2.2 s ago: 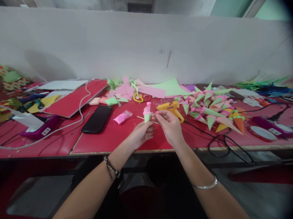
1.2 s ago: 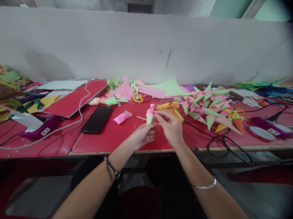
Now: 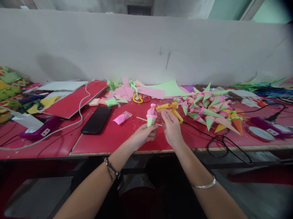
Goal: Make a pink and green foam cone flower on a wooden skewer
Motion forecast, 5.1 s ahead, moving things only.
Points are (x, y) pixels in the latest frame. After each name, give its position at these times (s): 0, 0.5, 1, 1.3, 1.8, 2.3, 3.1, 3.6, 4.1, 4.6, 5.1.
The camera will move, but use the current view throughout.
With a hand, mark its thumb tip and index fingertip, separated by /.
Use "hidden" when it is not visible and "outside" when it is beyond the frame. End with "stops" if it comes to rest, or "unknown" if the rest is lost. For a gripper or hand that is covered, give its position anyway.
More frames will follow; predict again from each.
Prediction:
pink and green cone flower: (152, 115) (148, 116) (149, 116) (149, 116) (148, 116) (148, 117) (151, 128) (151, 132) (150, 117) (163, 112) (228, 87)
left hand: (159, 125)/(153, 130) (154, 124)/(150, 134) (154, 126)/(151, 135) (154, 125)/(152, 135) (156, 124)/(154, 134) (156, 126)/(153, 134) (152, 129)/(155, 129) (152, 130)/(153, 131) (155, 133)/(156, 134) (165, 136)/(165, 136) (147, 130)/(160, 131)
right hand: (161, 113)/(158, 112) (150, 121)/(148, 113) (148, 122)/(148, 113) (151, 119)/(148, 114) (152, 117)/(149, 114) (149, 121)/(148, 113) (141, 134)/(141, 120) (141, 134)/(141, 128) (148, 125)/(144, 121) (159, 119)/(153, 116) (219, 94)/(216, 100)

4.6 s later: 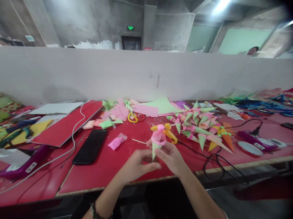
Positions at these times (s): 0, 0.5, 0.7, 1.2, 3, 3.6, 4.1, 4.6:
pink and green cone flower: (157, 141) (212, 111) (206, 112) hidden hidden hidden hidden hidden
pink paper sheet: (146, 110) (146, 110) (146, 110) (146, 110) (146, 110) (146, 109) (137, 96) (140, 107)
left hand: (161, 166)/(162, 165) (144, 157)/(156, 158) (144, 155)/(156, 157) (141, 158)/(155, 156) (155, 171)/(157, 170) stops
right hand: (154, 149)/(149, 145) (206, 117)/(205, 122) (202, 116)/(207, 123) (202, 118)/(210, 124) (137, 118)/(138, 115) (134, 116)/(135, 112) (124, 112)/(123, 108) (128, 102)/(124, 102)

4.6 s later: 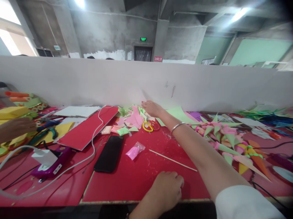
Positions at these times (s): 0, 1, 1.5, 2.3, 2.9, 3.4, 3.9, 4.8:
pink paper sheet: (158, 116) (176, 166) (166, 179) (163, 173) (162, 168) (162, 169) (162, 170) (162, 172)
left hand: (179, 189)/(181, 189) (144, 167)/(140, 148) (152, 201)/(159, 195) (145, 176)/(144, 170) (181, 208)/(178, 181) (182, 210)/(180, 182) (183, 217)/(181, 186) (182, 218)/(181, 188)
right hand: (146, 110)/(142, 110) (202, 187)/(195, 162) (186, 189)/(182, 187) (179, 175)/(186, 186) (180, 175)/(184, 184) (180, 175)/(184, 183) (180, 175)/(183, 183) (181, 175)/(182, 180)

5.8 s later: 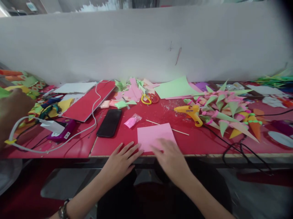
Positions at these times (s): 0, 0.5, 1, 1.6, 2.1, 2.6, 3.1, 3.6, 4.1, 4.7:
pink paper sheet: (156, 137) (156, 138) (156, 139) (164, 137) (153, 135) (158, 142) (158, 144) (156, 149) (160, 151) (163, 141)
left hand: (136, 166)/(144, 151) (129, 160)/(142, 152) (128, 160)/(142, 153) (143, 160)/(138, 127) (160, 134)/(159, 128) (173, 151)/(164, 134) (172, 152)/(162, 136) (166, 150)/(155, 140) (170, 151)/(160, 142) (144, 134)/(144, 128)
right hand: (160, 152)/(152, 143) (169, 157)/(165, 149) (183, 151)/(179, 143) (181, 135)/(173, 138) (155, 148)/(158, 126) (158, 164)/(157, 136) (159, 162)/(157, 138) (160, 158)/(155, 140) (163, 159)/(156, 136) (174, 129)/(177, 140)

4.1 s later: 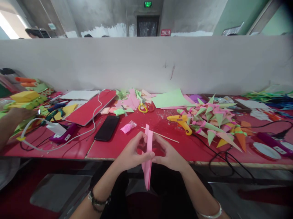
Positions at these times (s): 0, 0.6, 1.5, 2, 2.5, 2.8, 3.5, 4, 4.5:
pink paper sheet: (147, 153) (152, 145) (151, 147) (151, 148) (158, 137) (153, 141) (185, 140) (160, 147) (160, 141)
pink paper half sheet: hidden hidden hidden hidden hidden hidden (122, 120) (137, 124) (137, 121)
left hand: (154, 153)/(148, 145) (135, 138)/(136, 133) (144, 121)/(136, 131) (140, 123)/(133, 133) (133, 131)/(133, 127) (128, 127)/(128, 137) (111, 119)/(117, 123) (130, 133)/(138, 125) (151, 155)/(153, 138)
right hand: (148, 160)/(144, 140) (160, 135)/(163, 144) (170, 133)/(171, 144) (171, 134)/(173, 145) (180, 130)/(173, 132) (179, 130)/(174, 138) (201, 131)/(197, 129) (171, 162)/(161, 159) (170, 149)/(164, 150)

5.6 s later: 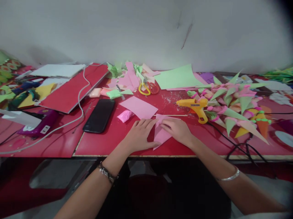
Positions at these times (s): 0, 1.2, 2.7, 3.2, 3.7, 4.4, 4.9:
pink paper sheet: (162, 130) (162, 130) (164, 131) (163, 141) (159, 141) (155, 138) (156, 134)
left hand: (161, 145)/(158, 121) (155, 152)/(159, 129) (157, 160)/(165, 142) (158, 154)/(162, 150) (146, 155)/(153, 150) (144, 144)/(137, 148) (142, 145)/(151, 141)
right hand: (160, 125)/(159, 126) (165, 134)/(160, 132) (171, 162)/(167, 140) (173, 156)/(165, 147) (169, 154)/(160, 147) (160, 141)/(164, 145) (159, 139)/(165, 145)

